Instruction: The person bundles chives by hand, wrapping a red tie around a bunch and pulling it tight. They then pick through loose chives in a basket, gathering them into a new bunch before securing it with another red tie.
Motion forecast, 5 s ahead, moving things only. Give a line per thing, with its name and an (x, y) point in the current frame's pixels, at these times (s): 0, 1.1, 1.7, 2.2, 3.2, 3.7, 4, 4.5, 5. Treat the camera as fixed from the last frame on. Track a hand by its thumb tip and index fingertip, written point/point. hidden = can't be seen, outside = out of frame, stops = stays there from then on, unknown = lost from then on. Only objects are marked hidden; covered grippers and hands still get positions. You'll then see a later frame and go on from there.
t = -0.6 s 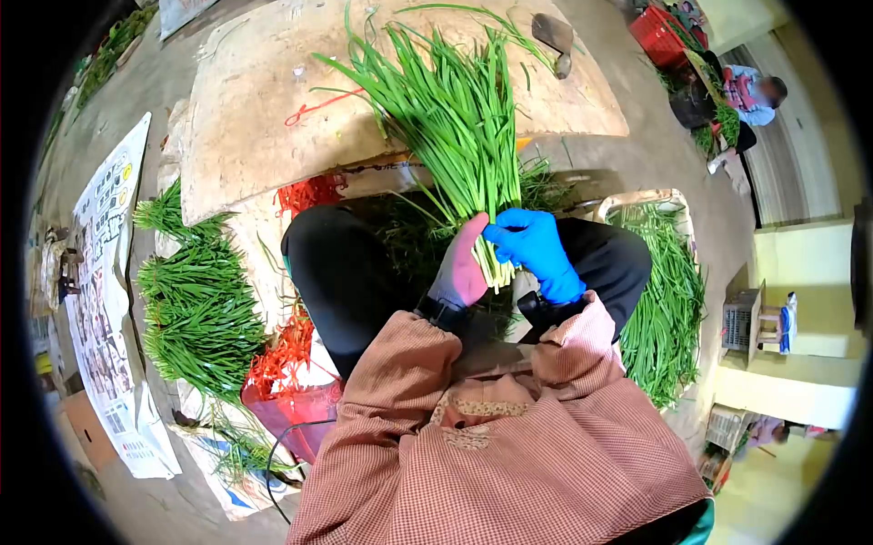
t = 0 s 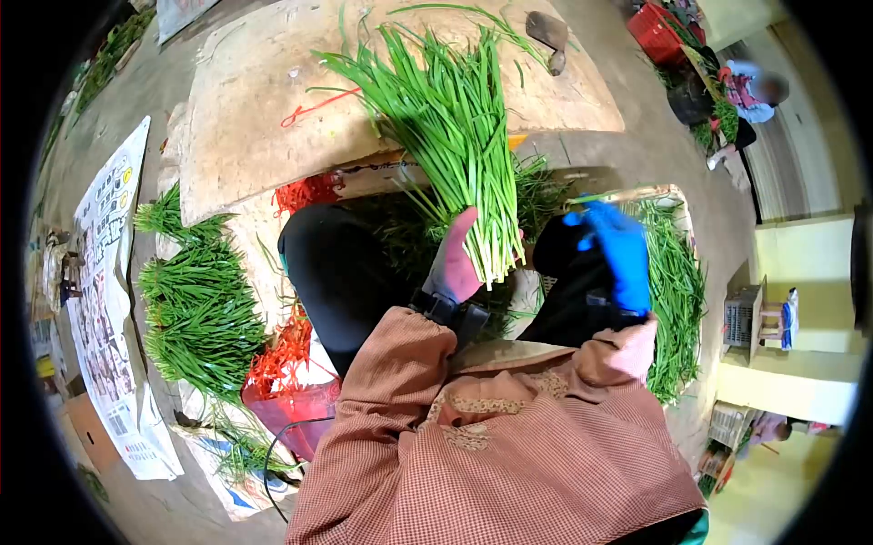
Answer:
bunch of green chives: (457, 144) (456, 145) (455, 142) (462, 139) (556, 160) (554, 129) (562, 155) outside (355, 40)
left hand: (467, 207)/(506, 203) (469, 215)/(499, 203) (488, 225)/(507, 211) (497, 228)/(499, 215) (531, 247)/(519, 195) (497, 225)/(492, 154) (475, 199)/(502, 109) outside (369, 93)/(349, 85)
right hand: (587, 211)/(582, 205) (511, 234)/(511, 252) (493, 252)/(503, 262) (528, 211)/(521, 201) (524, 204)/(522, 189) (520, 195)/(516, 175) (509, 201)/(496, 189) (520, 204)/(502, 192) (494, 182)/(478, 175)

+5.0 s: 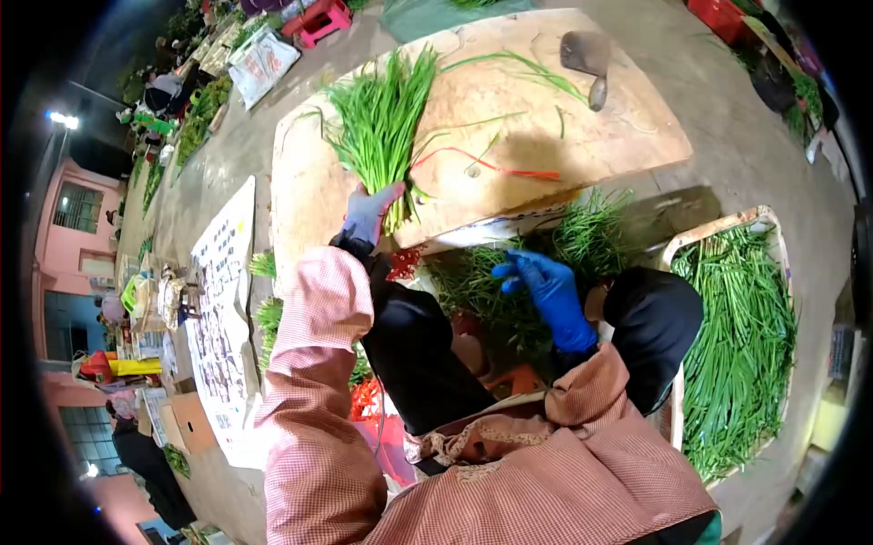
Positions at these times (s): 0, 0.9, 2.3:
left hand: (403, 182)/(391, 172) (359, 183)/(351, 162) (408, 177)/(393, 137)
right hand: (521, 258)/(509, 249) (413, 200)/(410, 184) (429, 208)/(437, 210)

